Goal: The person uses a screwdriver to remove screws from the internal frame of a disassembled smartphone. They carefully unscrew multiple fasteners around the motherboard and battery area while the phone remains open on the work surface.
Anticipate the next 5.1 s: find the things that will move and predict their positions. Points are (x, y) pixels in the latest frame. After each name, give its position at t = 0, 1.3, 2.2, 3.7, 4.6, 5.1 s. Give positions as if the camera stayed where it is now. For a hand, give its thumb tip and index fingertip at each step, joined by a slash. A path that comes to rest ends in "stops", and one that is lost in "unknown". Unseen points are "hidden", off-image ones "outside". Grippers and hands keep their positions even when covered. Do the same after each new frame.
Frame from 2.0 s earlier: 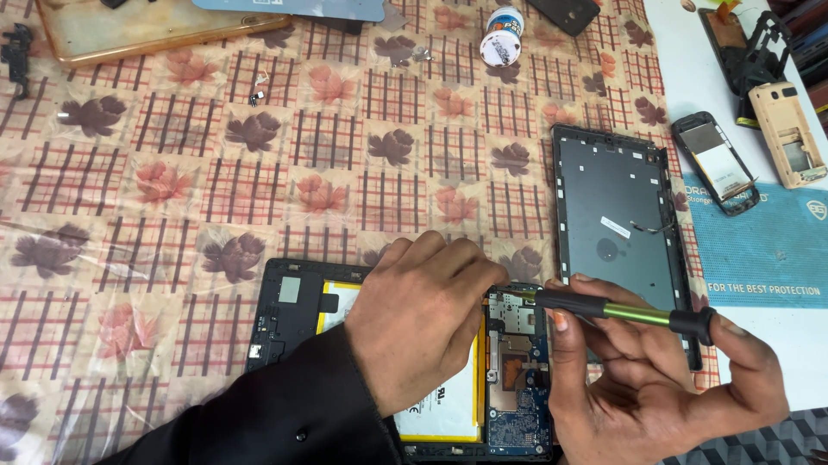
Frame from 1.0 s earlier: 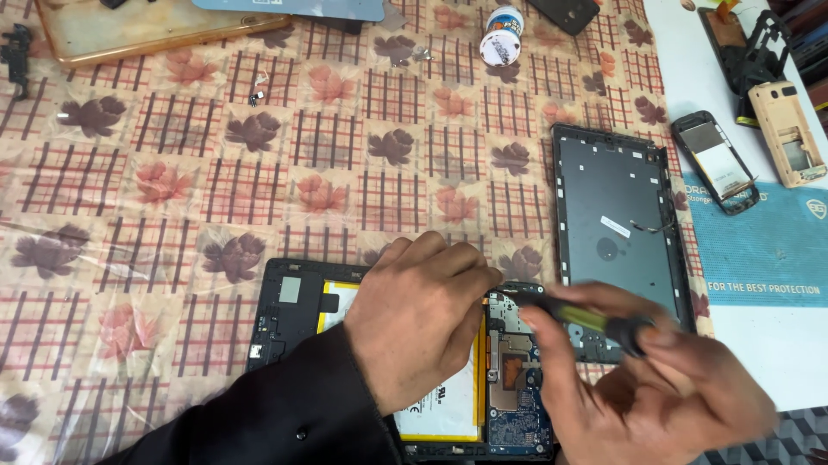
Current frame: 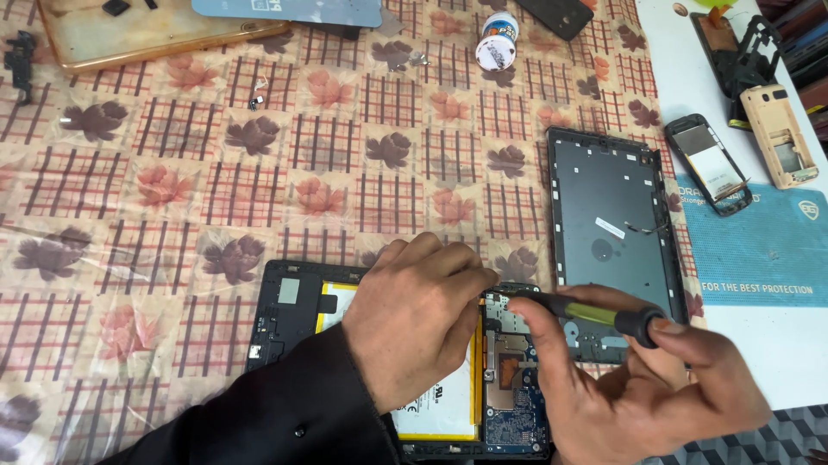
black and green precision screwdriver: (580, 310) (640, 320) (721, 290) (618, 300) (621, 297) (614, 297)
opened device with exposed battery and motherboard: (399, 360) (399, 360) (424, 340) stops
left hand: (469, 311)/(487, 283) outside/(514, 250) (465, 445)/(521, 234) (506, 405)/(484, 251) stops
right hand: (532, 310)/(657, 308) (609, 305)/(727, 302) (685, 301)/(821, 288) (595, 303)/(725, 291) (597, 305)/(717, 303) (592, 305)/(714, 292)

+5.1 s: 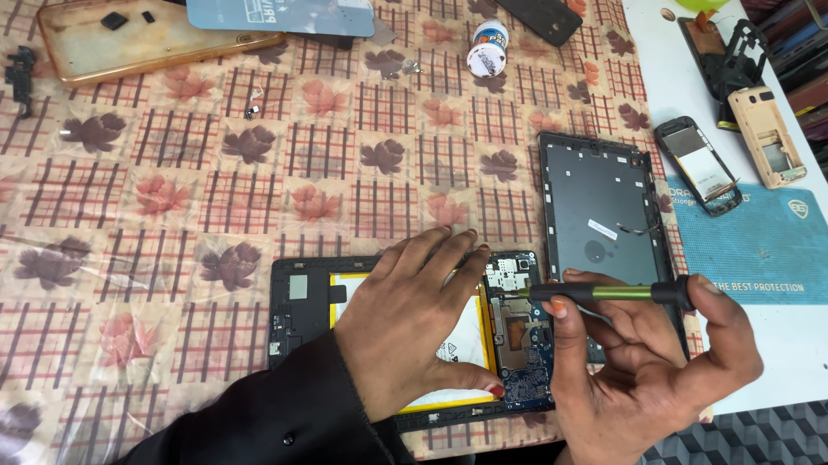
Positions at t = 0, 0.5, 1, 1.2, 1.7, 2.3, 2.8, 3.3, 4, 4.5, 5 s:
black and green precision screwdriver: (599, 292) (577, 311) (567, 316) (576, 316) (560, 320) (565, 314) (589, 322) (587, 316) (571, 302) (579, 323) (592, 312)
left hand: (499, 398)/(475, 253) (495, 393)/(480, 253) (494, 386)/(493, 271) (486, 366)/(489, 288) (479, 346)/(483, 290) (477, 337)/(480, 291) (473, 330)/(480, 297) (475, 330)/(481, 296) (475, 329)/(483, 296) stops
right hand: (579, 300)/(692, 283) (558, 306)/(650, 311) (548, 324)/(629, 319) (556, 313)/(652, 316) (554, 321)/(632, 322) (540, 324)/(614, 320) (585, 345)/(642, 331) (565, 308)/(659, 316) (544, 318)/(639, 312) (542, 324)/(643, 323) (558, 312)/(675, 311)

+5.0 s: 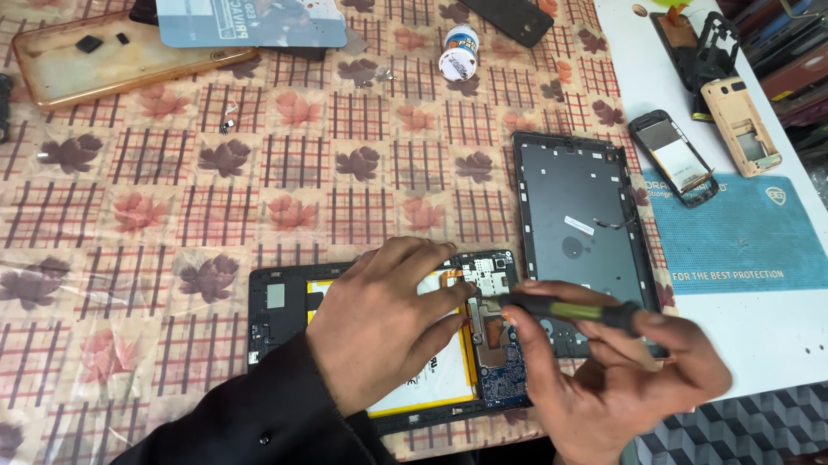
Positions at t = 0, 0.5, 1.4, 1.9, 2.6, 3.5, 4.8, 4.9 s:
black and green precision screwdriver: (561, 309) (743, 276) (681, 264) (576, 240) (574, 241) (578, 246) stops
left hand: (457, 327)/(458, 292) (459, 328)/(456, 297) (462, 326)/(458, 278) (462, 326)/(460, 277) (461, 328)/(467, 271) stops
right hand: (531, 310)/(638, 304) (704, 283)/(802, 278) (642, 267)/(687, 270) (561, 261)/(655, 207) (559, 262)/(651, 208) (563, 267)/(658, 214) (557, 271)/(654, 219) (557, 272)/(655, 221)

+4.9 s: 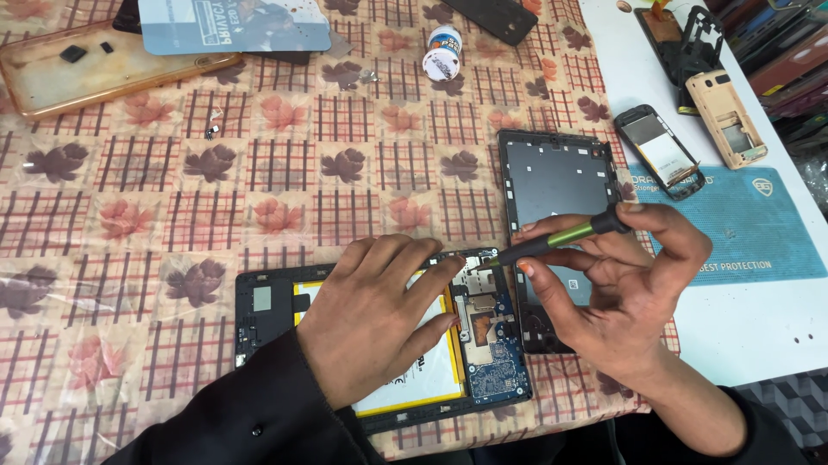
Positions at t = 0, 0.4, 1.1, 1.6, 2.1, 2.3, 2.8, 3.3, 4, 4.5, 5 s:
black and green precision screwdriver: (551, 240) (550, 242) (547, 248) (476, 274) (522, 236) (517, 246) (523, 252) (514, 235) (534, 236) (514, 258) (527, 248)
left hand: (451, 326)/(453, 261) (452, 323)/(457, 273) (452, 324)/(458, 251) (446, 330)/(448, 246) (437, 263)/(433, 255) (448, 257)/(443, 252) (449, 263)/(449, 255) (445, 268)/(446, 252) (442, 268)/(443, 254) (429, 275)/(438, 257) (439, 281)/(447, 258)
right hand: (536, 262)/(624, 208) (535, 261)/(624, 208) (533, 266)/(620, 219) (493, 299)/(488, 265) (512, 258)/(580, 193) (519, 268)/(556, 213) (501, 286)/(546, 219) (501, 266)/(558, 200) (504, 260)/(585, 197) (522, 284)/(558, 230) (515, 282)/(581, 211)

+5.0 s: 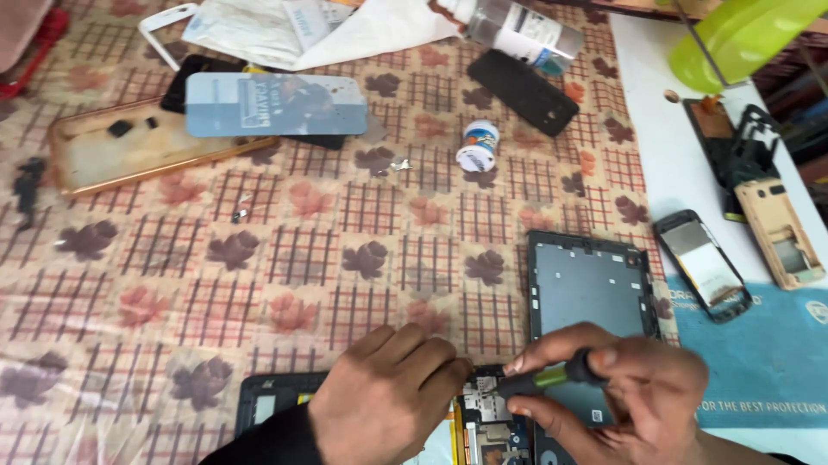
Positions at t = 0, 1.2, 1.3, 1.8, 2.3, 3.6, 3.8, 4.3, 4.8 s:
black and green precision screwdriver: (541, 378) (519, 351) (518, 352) (509, 348) (511, 363) (515, 364) (518, 362) (533, 345) (597, 315)
left hand: (447, 394)/(457, 369) (446, 391)/(450, 379) (446, 391)/(451, 379) (448, 392)/(451, 380) (446, 392)/(458, 375) (453, 397)/(458, 382) (455, 395)/(458, 381) (457, 396)/(459, 379) (459, 395)/(452, 385)
right hand: (527, 410)/(599, 352) (507, 374)/(576, 327) (507, 375)/(572, 329) (503, 368)/(550, 316) (512, 373)/(560, 332) (510, 387)/(561, 335) (514, 388)/(561, 336) (526, 369)/(589, 311) (591, 327)/(694, 278)

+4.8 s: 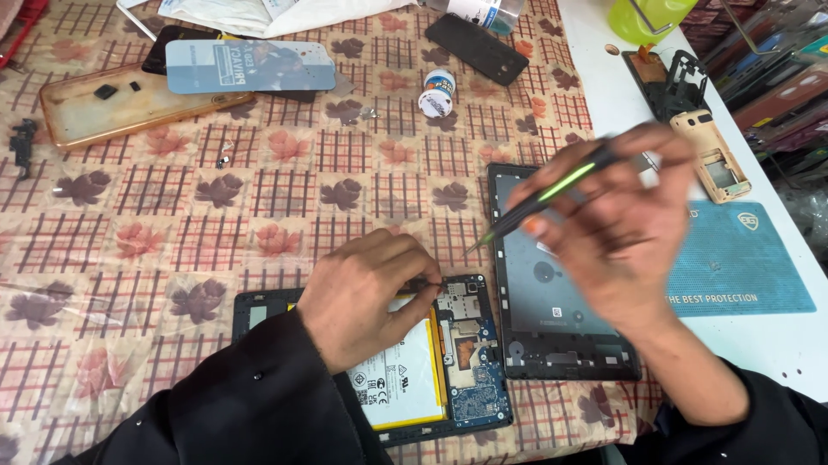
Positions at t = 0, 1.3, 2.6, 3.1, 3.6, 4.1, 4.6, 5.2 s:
black and green precision screwdriver: (546, 194) (492, 241) (492, 256) (487, 261) (496, 256) stops
left hand: (433, 290)/(427, 281) (442, 275)/(441, 266) (444, 272)/(443, 267) (441, 276)/(441, 268) (451, 291)/(454, 267) (453, 290)/(456, 267) (447, 289)/(446, 277) (447, 293)/(451, 283)
right hand: (543, 209)/(621, 142) (486, 273)/(519, 201) (475, 282)/(533, 225) (483, 290)/(512, 231) (501, 271)/(533, 222) (495, 278)/(528, 218) (502, 280)/(533, 219) (500, 279)/(540, 226)

